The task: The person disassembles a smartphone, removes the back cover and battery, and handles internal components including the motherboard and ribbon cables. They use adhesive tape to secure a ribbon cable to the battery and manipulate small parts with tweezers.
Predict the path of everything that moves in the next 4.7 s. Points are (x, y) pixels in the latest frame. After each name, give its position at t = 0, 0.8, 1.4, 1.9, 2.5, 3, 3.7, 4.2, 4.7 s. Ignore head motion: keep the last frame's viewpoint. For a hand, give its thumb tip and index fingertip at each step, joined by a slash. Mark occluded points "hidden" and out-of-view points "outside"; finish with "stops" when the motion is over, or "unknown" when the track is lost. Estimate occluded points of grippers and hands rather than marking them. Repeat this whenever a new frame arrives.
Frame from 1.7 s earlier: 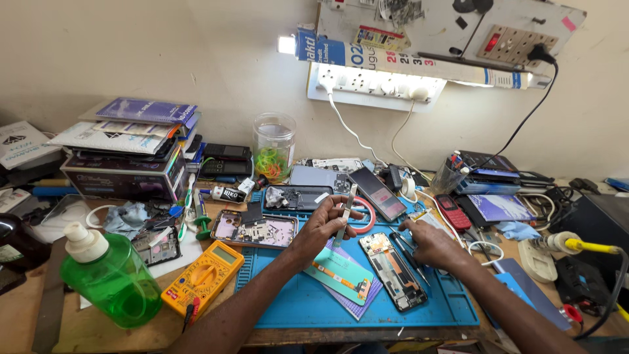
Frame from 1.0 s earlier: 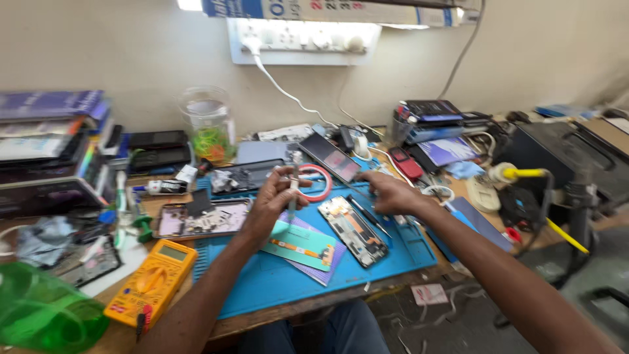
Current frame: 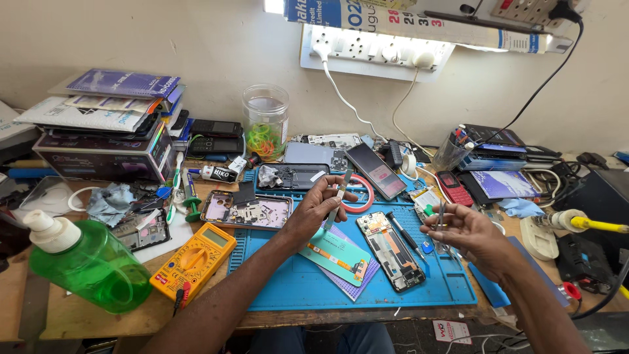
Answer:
grey tape roll: (338, 200) (337, 176) (343, 194) (339, 210) (337, 212) (337, 212) (341, 198) (278, 159) (273, 169)
small metal scissors: (440, 222) (440, 229) (380, 235) (368, 226) (367, 224) (371, 224) hidden hidden hidden
small strip of grey tape: hidden hidden hidden hidden hidden (371, 196) hidden hidden (377, 230)
left hand: (337, 195)/(345, 183) (334, 182)/(342, 171) (345, 192)/(351, 182) (349, 209)/(356, 195) (353, 214)/(359, 198) (353, 214)/(362, 198) (334, 189)/(338, 185) (259, 149)/(262, 142) (271, 165)/(253, 142)
right hand: (435, 231)/(432, 212) (443, 257)/(433, 224) (376, 250)/(378, 224) (366, 252)/(368, 223) (366, 250)/(377, 236) (374, 247)/(372, 234) (431, 242)/(433, 231) (400, 231)/(400, 226) (389, 231)/(390, 230)

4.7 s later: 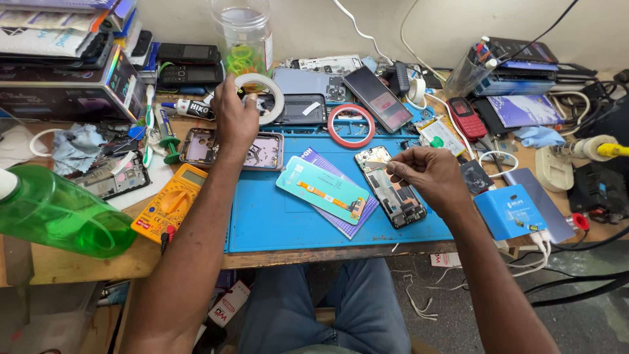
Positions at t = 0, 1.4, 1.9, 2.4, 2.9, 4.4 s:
small strip of grey tape: (377, 166) (377, 201) (368, 202) (369, 200) (371, 187) (428, 188)
left hand: (254, 95)/(229, 67) (336, 219)/(358, 189) (339, 220)/(357, 189) (346, 212)/(363, 184) (367, 186)/(369, 179) (321, 216)/(347, 171)
right hand: (391, 167)/(392, 165) (376, 220)/(376, 204) (365, 221)/(366, 204) (367, 219)/(368, 202) (372, 199)/(380, 182) (403, 217)/(429, 183)

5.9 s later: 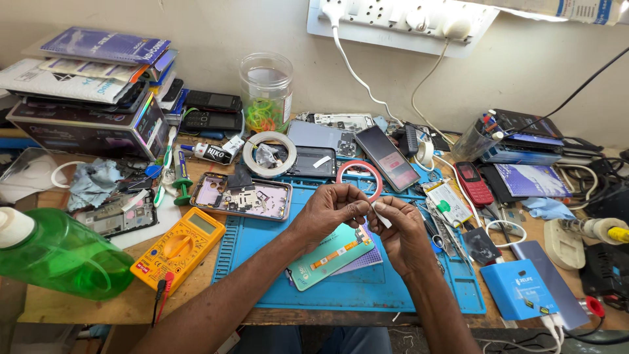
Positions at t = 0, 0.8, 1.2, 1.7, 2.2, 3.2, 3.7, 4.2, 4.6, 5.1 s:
left hand: (366, 206)/(369, 206) (366, 207)/(369, 204) (365, 208)/(365, 201) (368, 212)/(371, 209) (370, 214)/(372, 212) (371, 220)/(372, 217) (372, 221)/(373, 218) (371, 220)/(373, 218) (371, 215)/(372, 219) (369, 210)/(376, 216)
right hand: (381, 205)/(375, 208) (374, 214)/(378, 200) (376, 214)/(381, 200) (389, 212)/(380, 206) (386, 217)/(378, 212) (386, 222)/(379, 217) (386, 223)/(379, 219) (387, 224)/(379, 218) (375, 228)/(378, 213) (386, 219)/(388, 217)

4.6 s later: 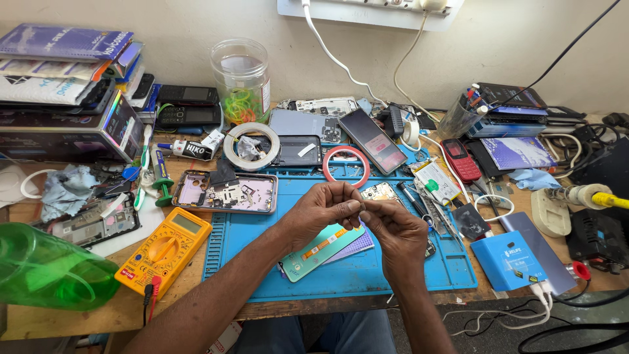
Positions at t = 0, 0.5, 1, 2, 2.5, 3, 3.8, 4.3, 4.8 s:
small strip of grey tape: (363, 206) (367, 207) (359, 206) (308, 152) (315, 154) (308, 150) (296, 144) (296, 143) (303, 150)
opened phone chassis with exposed internals: (400, 222) (400, 222) (400, 222) (400, 222) (400, 222) (400, 222) (391, 221) (437, 215) (406, 234)
left hand: (358, 203)/(360, 207) (355, 198)/(363, 204) (356, 199)/(361, 198) (309, 158)/(310, 151) (319, 160)/(319, 154) (313, 150)/(314, 142) (294, 146)/(294, 144) (296, 148)/(296, 144) (302, 153)/(304, 150)
right hand: (364, 216)/(366, 201) (374, 206)/(376, 204) (369, 210)/(365, 210) outside unknown

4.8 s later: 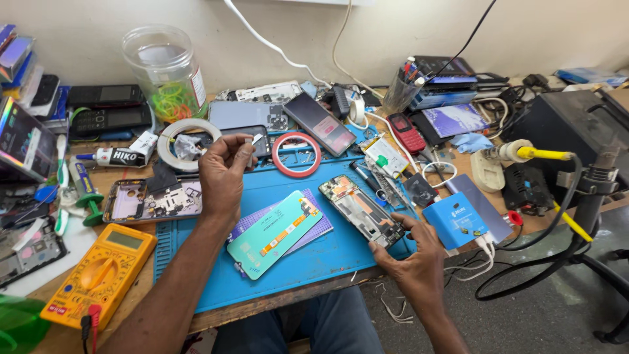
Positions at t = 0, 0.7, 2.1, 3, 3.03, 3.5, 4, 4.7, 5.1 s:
small strip of grey tape: (251, 142) (269, 155) (280, 162) (281, 163) (282, 162) (284, 164) (282, 161) (287, 161) (286, 167)
opened phone chassis with exposed internals: (363, 212) (384, 157) stops
thin metal blade: (346, 194) (346, 194) (346, 194) hidden hidden hidden hidden hidden (331, 179)
left hand: (250, 145)/(251, 142) (270, 162)/(273, 157) (282, 166)/(284, 163) (282, 166)/(285, 163) (282, 166)/(285, 163) (284, 167)/(286, 163) (283, 165)/(284, 161) (289, 154)/(292, 155) (286, 155)/(290, 155)
right hand: (374, 246)/(395, 214) (381, 187)/(388, 172) (340, 150)/(331, 113) (350, 197)/(340, 184) (349, 196)/(339, 185) (350, 198)/(338, 185) (353, 197)/(337, 184) (320, 143)/(318, 131) (332, 173)/(329, 156)

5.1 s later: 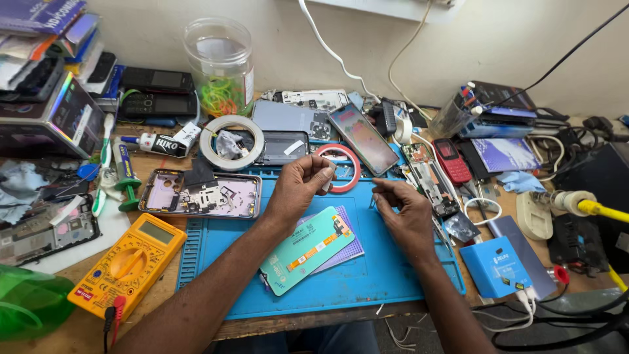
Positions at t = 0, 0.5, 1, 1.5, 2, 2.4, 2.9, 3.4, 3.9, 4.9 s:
small strip of grey tape: (327, 181) (327, 184) (342, 180) (347, 183) stops
thin metal blade: (374, 202) (364, 197) (350, 175) (351, 182) (352, 183) (352, 183) (352, 183) (352, 182) (351, 182) hidden
left hand: (330, 169)/(333, 170) (335, 173)/(337, 174) (341, 181)/(345, 182) (344, 184)/(347, 186) stops
right hand: (374, 195)/(373, 176) (366, 202)/(374, 174) (354, 183)/(354, 170) (354, 190)/(355, 180) stops

